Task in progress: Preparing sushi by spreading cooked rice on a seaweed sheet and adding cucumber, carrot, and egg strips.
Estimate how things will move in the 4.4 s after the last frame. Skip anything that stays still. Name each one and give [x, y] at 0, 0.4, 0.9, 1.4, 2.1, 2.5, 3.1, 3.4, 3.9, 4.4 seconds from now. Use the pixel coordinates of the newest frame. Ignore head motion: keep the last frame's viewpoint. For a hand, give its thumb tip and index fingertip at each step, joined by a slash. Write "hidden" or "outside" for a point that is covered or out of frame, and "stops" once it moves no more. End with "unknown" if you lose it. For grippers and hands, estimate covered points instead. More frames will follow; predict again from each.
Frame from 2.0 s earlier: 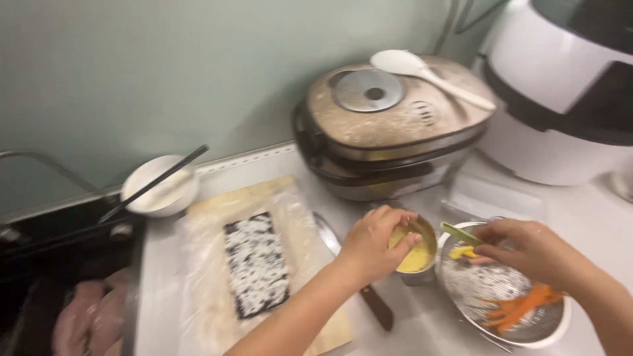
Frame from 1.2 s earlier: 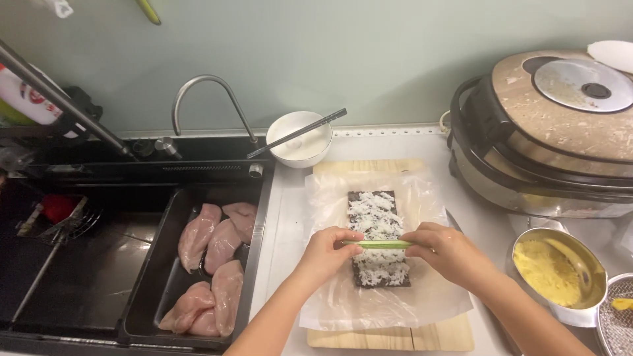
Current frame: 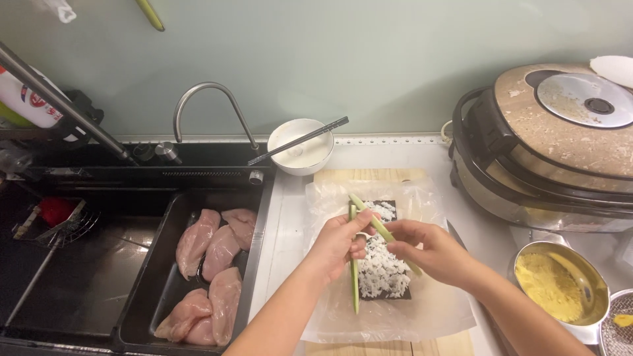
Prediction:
pale green cucumber strip: [384, 232] [380, 229] [376, 235] [368, 235] [376, 238] [373, 250] [375, 263] [372, 264] [375, 264] [379, 261]
pale green cucumber strip: [354, 262] [358, 264] [364, 278] [356, 262] [359, 270] [336, 263] [347, 261] [348, 259] [351, 256] [359, 235]
left hand: [368, 207]/[374, 217] [366, 206]/[375, 214] [369, 215]/[373, 226] [362, 208]/[372, 223] [380, 222]/[383, 239] [377, 244]/[371, 251] [363, 268]/[357, 255] [364, 268]/[355, 256] [359, 266]/[356, 250] [350, 202]/[351, 189]
right hand: [387, 247]/[381, 240] [387, 238]/[384, 238] [385, 246]/[387, 238] [399, 246]/[380, 235] [382, 241]/[379, 229] [378, 252]/[378, 235] [378, 274]/[379, 257] [386, 267]/[382, 258] [381, 270]/[380, 256] [388, 233]/[378, 237]

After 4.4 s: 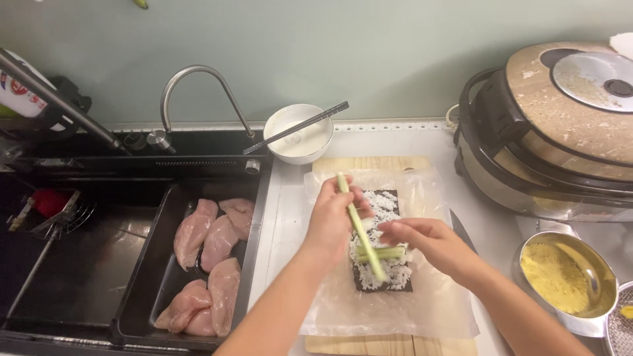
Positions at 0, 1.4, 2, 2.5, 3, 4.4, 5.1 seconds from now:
pale green cucumber strip: [360, 227] [386, 239] [386, 237] [387, 244] [379, 223] [411, 229] [628, 238]
left hand: [350, 193]/[351, 179] [366, 257]/[371, 249] [365, 238]/[366, 233] [361, 251]/[362, 243] [356, 234]/[356, 231] [373, 255]/[372, 249] [505, 261]/[501, 257]
right hand: [391, 226]/[380, 229] [396, 255]/[402, 254] [410, 239]/[402, 243] [416, 241]/[411, 249] [436, 214]/[429, 216] [414, 241]/[416, 233] [627, 253]/[615, 254]

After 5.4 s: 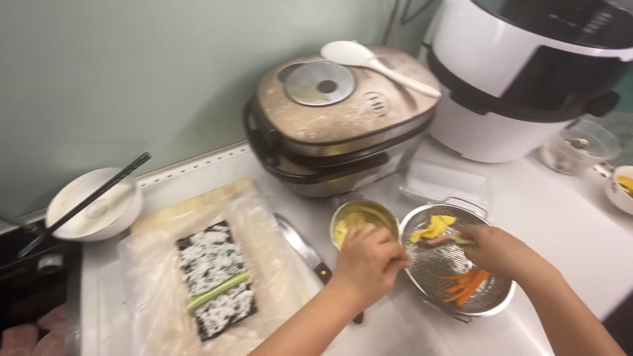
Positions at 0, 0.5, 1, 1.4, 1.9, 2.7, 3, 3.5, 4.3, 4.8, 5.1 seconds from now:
pale green cucumber strip: [460, 240] [453, 234] [449, 243] [445, 253] [445, 253] hidden hidden hidden hidden hidden hidden
bunch of thin carrot strips: [466, 286] [469, 268] [449, 249] [423, 224] [186, 304] [111, 312] [110, 308] [113, 311] [122, 308] [134, 291] [129, 308]
left hand: [405, 259]/[402, 261] [448, 262]/[451, 262] [462, 245]/[463, 215] [403, 236]/[410, 223] [225, 276]/[241, 269] [162, 275]/[187, 265] [158, 275]/[184, 267] [155, 280]/[182, 270] [157, 267]/[175, 268] [159, 253]/[176, 252] [180, 281]/[198, 266]
right hand: [467, 246]/[459, 238] [475, 272]/[472, 264] [472, 257]/[473, 248] [407, 240]/[403, 220] [252, 256]/[240, 231] [182, 261]/[179, 235] [174, 262]/[174, 234] [173, 264]/[175, 234] [169, 252]/[173, 242] [163, 244]/[171, 212] [170, 277]/[155, 265]

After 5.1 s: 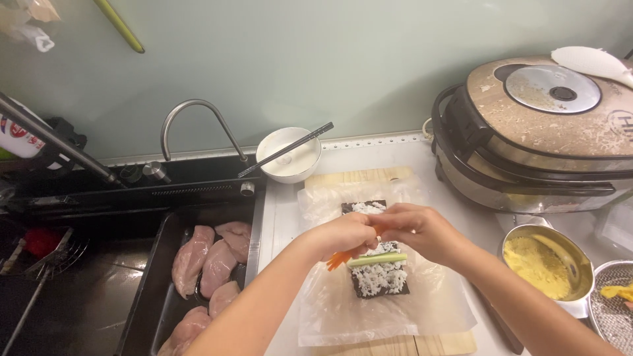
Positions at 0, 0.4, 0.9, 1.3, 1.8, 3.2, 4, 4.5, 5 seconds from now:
bunch of thin carrot strips: [356, 249] [369, 247] [362, 250] [362, 249] [354, 249] [376, 249] [353, 251] [357, 249] [373, 243]
left hand: [372, 243]/[382, 235] [353, 256]/[355, 244] [343, 253]/[346, 248] [336, 253]/[341, 248] [341, 247]/[344, 243] [365, 226]/[365, 229] [331, 248]/[331, 242] [336, 237]/[335, 235] [351, 224]/[349, 220]
right hand: [381, 236]/[371, 221] [390, 249]/[388, 240] [381, 250]/[384, 245] [387, 248]/[384, 244] [366, 251]/[367, 247] [371, 219]/[364, 214] [372, 255]/[373, 250] [369, 245]/[370, 243] [378, 215]/[376, 213]

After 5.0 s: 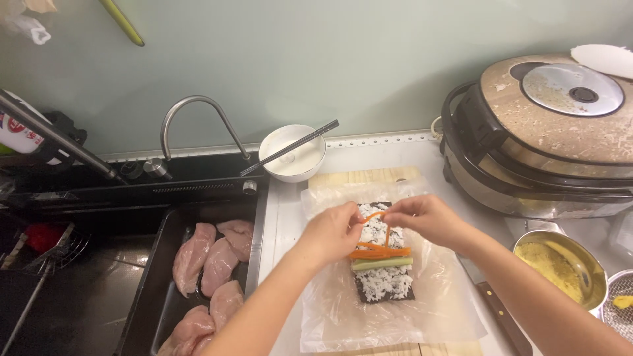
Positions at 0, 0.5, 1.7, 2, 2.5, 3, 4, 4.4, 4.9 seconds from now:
bunch of thin carrot strips: [380, 250] [390, 250] [384, 256] [381, 256] [370, 258] [367, 258] [384, 256] [387, 256] [382, 259]
left hand: [358, 230]/[355, 225] [377, 239]/[376, 235] [374, 247]/[372, 249] [369, 250]/[367, 245] [361, 241]/[362, 242] [340, 259]/[339, 257] [366, 232]/[376, 214] [363, 236]/[375, 223] [364, 223]/[375, 228]
right hand: [385, 221]/[383, 218] [392, 212]/[388, 198] [399, 254]/[400, 252] [401, 258]/[404, 255] [384, 256]/[391, 254] [383, 257]/[381, 255] [381, 210]/[379, 204] [369, 208]/[362, 204] [360, 219]/[358, 211]

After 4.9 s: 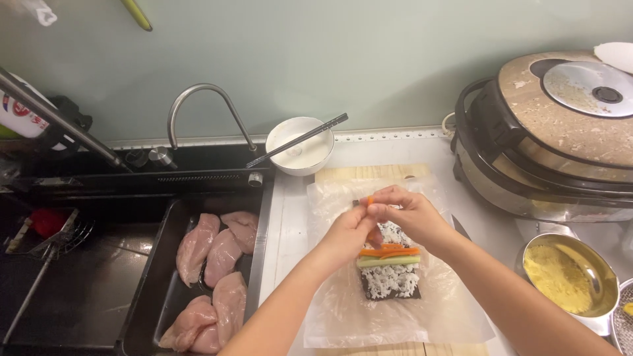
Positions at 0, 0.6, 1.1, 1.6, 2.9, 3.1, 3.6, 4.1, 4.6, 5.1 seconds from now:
bunch of thin carrot strips: [389, 251] [359, 251] [373, 253] [377, 248] [384, 256] stops
pink sausage strip: hidden hidden hidden hidden outside [631, 257] [387, 270] [382, 271] [382, 277] [382, 277]
left hand: [371, 215]/[382, 220] [351, 237]/[355, 232] [362, 249]/[361, 246] [372, 245]/[368, 243] outside outside/[628, 259] [375, 278]/[370, 272] [371, 279]/[367, 277] [622, 306]/[626, 295] outside
right hand: [368, 210]/[366, 202] [360, 256]/[364, 243] [381, 249]/[380, 248] [384, 252]/[388, 247] outside outside [411, 278]/[414, 271] [403, 276]/[410, 276] outside outside

